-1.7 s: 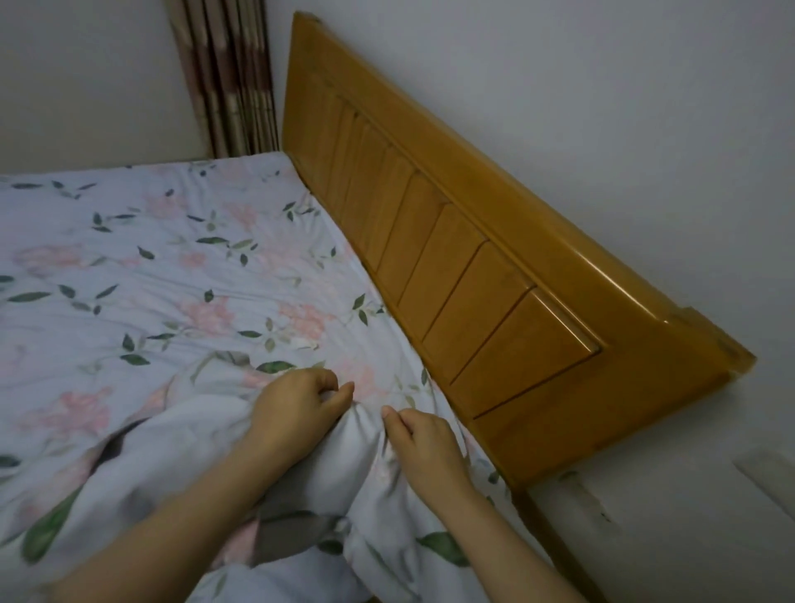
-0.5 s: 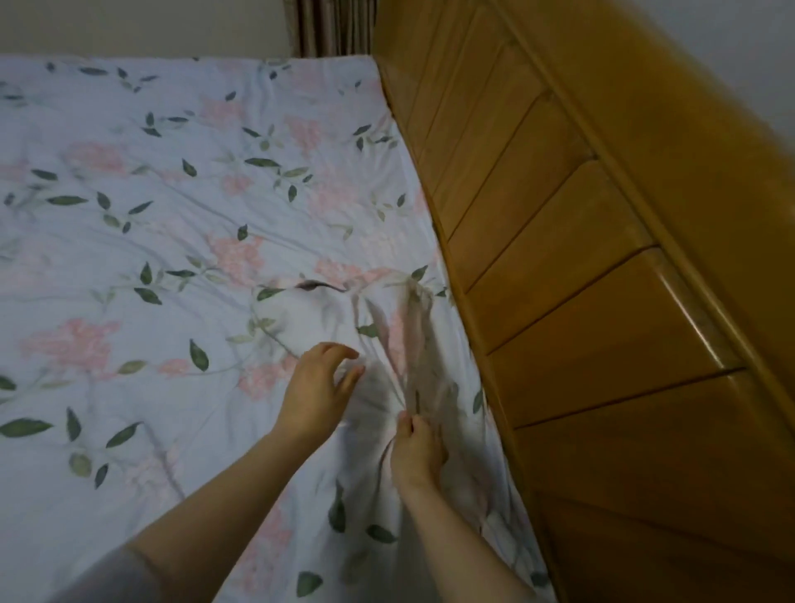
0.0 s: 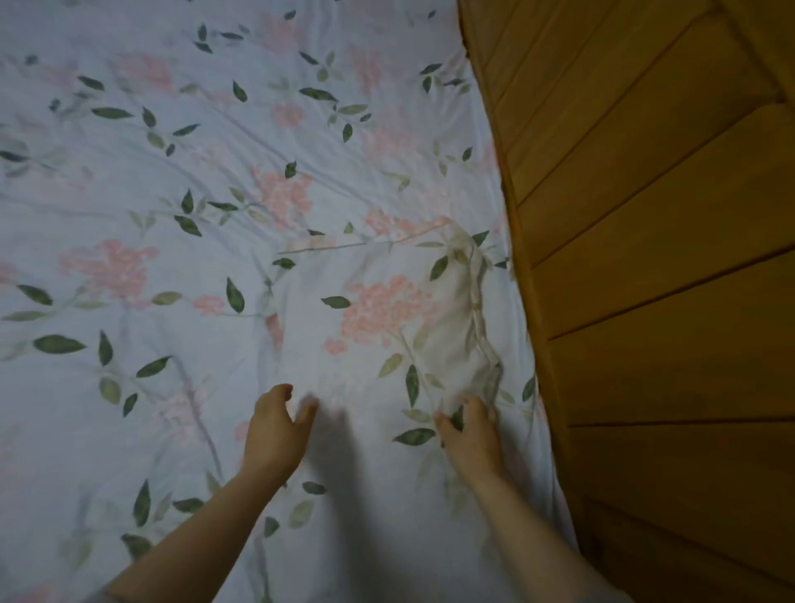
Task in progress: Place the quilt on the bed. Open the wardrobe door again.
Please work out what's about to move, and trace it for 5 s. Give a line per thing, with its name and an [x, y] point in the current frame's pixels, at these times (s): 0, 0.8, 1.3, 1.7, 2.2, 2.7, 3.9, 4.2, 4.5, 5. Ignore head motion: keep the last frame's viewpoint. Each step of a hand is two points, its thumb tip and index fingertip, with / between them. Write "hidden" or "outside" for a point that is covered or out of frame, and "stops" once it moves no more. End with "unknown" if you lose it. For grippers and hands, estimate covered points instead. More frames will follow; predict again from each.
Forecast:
floral pillow-shaped quilt: [385, 429] [420, 397] [439, 388] [433, 414] [433, 414] [433, 414] hidden hidden hidden hidden
left hand: [313, 397]/[289, 388] [361, 353]/[351, 350] [413, 395]/[389, 368] [422, 411]/[397, 378] [376, 463]/[363, 385] unknown
right hand: [435, 413]/[455, 407] [480, 351]/[489, 350] [483, 391]/[524, 368] [493, 418]/[535, 399] [532, 486]/[604, 436] unknown

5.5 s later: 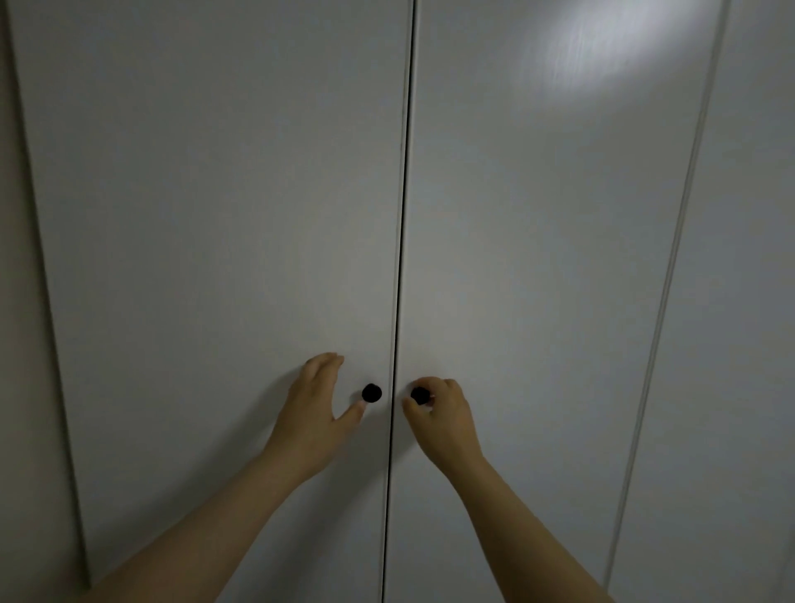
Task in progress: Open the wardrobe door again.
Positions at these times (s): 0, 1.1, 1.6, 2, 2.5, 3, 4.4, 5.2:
white wardrobe door with black knob: [224, 298] [224, 298] [224, 298] [224, 298] [224, 298] [224, 298] [224, 298] [233, 374]
white wardrobe door with black knob: [532, 298] [566, 335] [574, 358] [570, 372] [616, 425] [793, 513] outside outside
left hand: [366, 393]/[340, 348] [381, 382]/[370, 347] [453, 359]/[474, 369] [462, 373]/[482, 375] [446, 491]/[447, 471] [579, 565]/[575, 536] [465, 509]/[458, 484] [392, 399]/[378, 379]
right hand: [408, 394]/[411, 382] [462, 467]/[463, 448] [432, 489]/[500, 437] [435, 508]/[527, 453] [505, 581]/[588, 493] outside [617, 589]/[610, 571] [499, 456]/[496, 440]

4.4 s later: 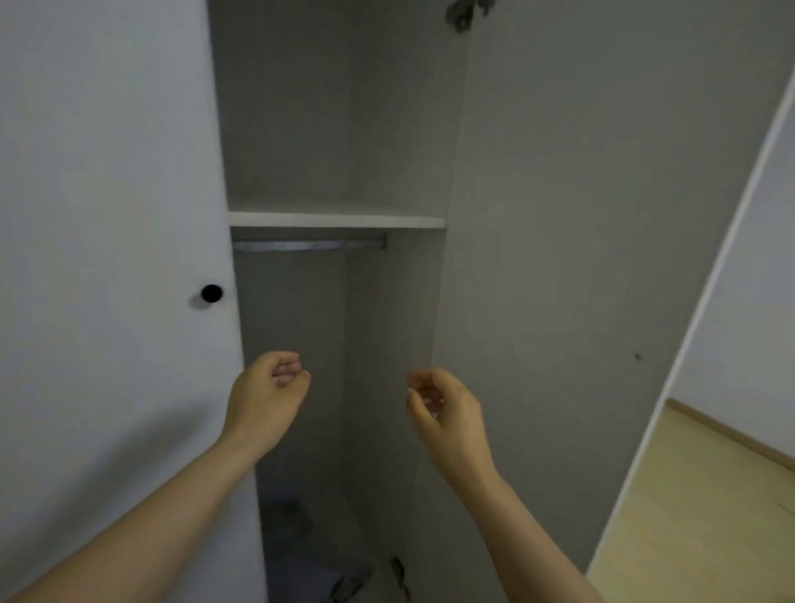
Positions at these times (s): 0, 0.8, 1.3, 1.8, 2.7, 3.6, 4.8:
white wardrobe door with black knob: [112, 298] [93, 273] [138, 278] [100, 305] outside outside outside
left hand: [304, 370]/[299, 354] [232, 296]/[215, 280] [232, 325]/[212, 320] [188, 381]/[150, 378] outside unknown
right hand: [410, 392]/[406, 382] [336, 329]/[332, 317] [300, 302]/[296, 293] [162, 277]/[125, 237] outside unknown

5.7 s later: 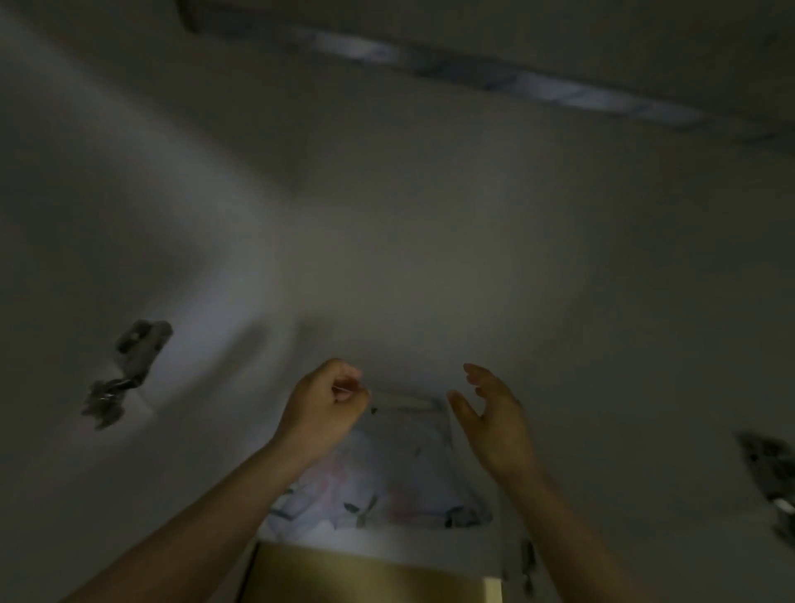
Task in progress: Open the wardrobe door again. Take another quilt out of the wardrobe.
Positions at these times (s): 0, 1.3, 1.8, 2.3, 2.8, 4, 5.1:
floral pillow-shaped quilt: [379, 470] [379, 470] [367, 461] [364, 462] [375, 468] [535, 543] hidden
left hand: [361, 393]/[363, 380] [369, 521]/[356, 488] [365, 518]/[362, 470] [370, 497]/[358, 476] [367, 477]/[360, 482] [559, 452]/[483, 471] unknown
right hand: [453, 393]/[466, 364] [407, 511]/[421, 473] [389, 520]/[400, 476] [384, 499]/[395, 484] [397, 474]/[401, 482] [621, 440]/[594, 445] unknown

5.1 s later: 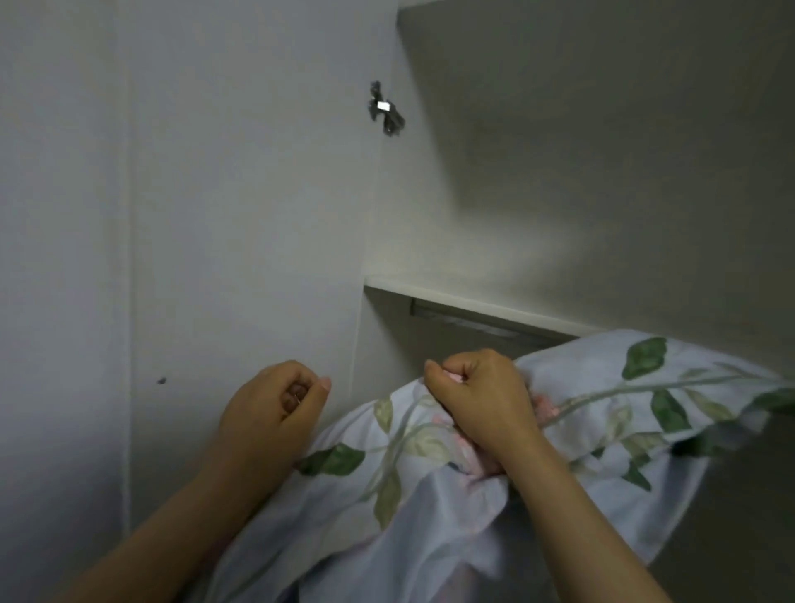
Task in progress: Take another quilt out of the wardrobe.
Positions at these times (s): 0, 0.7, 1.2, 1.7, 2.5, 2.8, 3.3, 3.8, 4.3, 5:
floral pillow-shaped quilt: [466, 491] [356, 474] [387, 479] [458, 509] [659, 580] [663, 565] [619, 531] [590, 522] outside outside
white wardrobe door with black knob: [248, 298] [248, 298] [240, 260] [320, 279] [461, 303] [463, 299] [449, 287] [433, 284] [482, 316] [482, 316]
left hand: [324, 376]/[307, 406] [162, 348]/[90, 295] [198, 347]/[155, 313] [309, 371]/[294, 352] [531, 379]/[508, 318] [557, 380]/[529, 320] [557, 365]/[531, 325] [550, 361]/[540, 345] [548, 440]/[532, 484] outside
right hand: [431, 363]/[471, 389] [304, 366]/[345, 394] [339, 373]/[377, 399] [415, 399]/[455, 429] [641, 444]/[677, 488] [644, 437]/[686, 485] [614, 407]/[643, 451] [607, 407]/[636, 454] [648, 470]/[664, 542] unknown

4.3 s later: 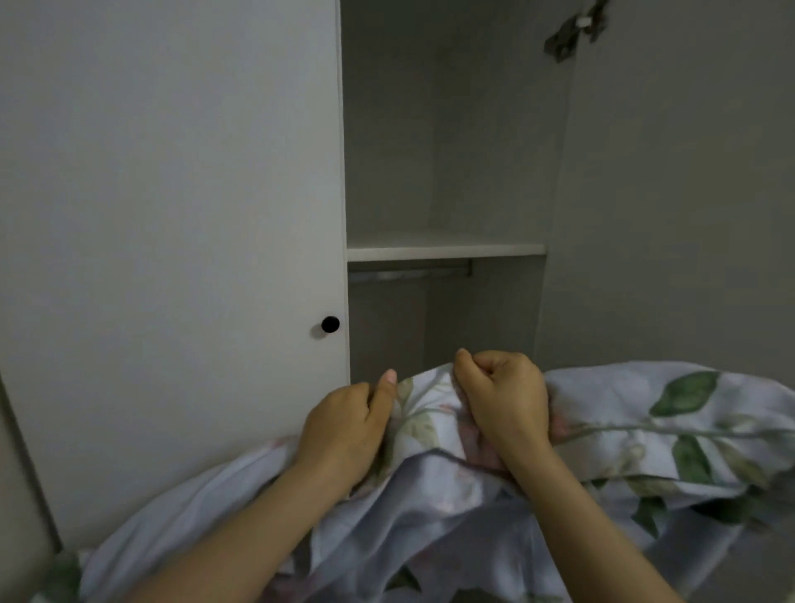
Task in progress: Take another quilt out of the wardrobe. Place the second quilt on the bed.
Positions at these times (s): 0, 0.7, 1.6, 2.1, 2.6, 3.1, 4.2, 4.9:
floral pillow-shaped quilt: [435, 491] [510, 571] [513, 575] [421, 555] [291, 536] [249, 512] [322, 469] [651, 446]
white wardrobe door with black knob: [677, 236] [677, 236] [692, 279] [565, 270] [485, 260] [469, 250] [452, 258] [452, 258]
left hand: [389, 365]/[382, 411] [607, 430]/[547, 452] [613, 450]/[566, 480] [506, 437]/[483, 480] [365, 414]/[329, 458] [314, 406]/[278, 443] [366, 389]/[344, 415] [649, 348]/[634, 376]
right hand: [460, 349]/[489, 393] outside outside [548, 380]/[573, 380] [391, 332]/[413, 344] [365, 319]/[372, 323] [417, 346]/[425, 329] [696, 371]/[690, 405]

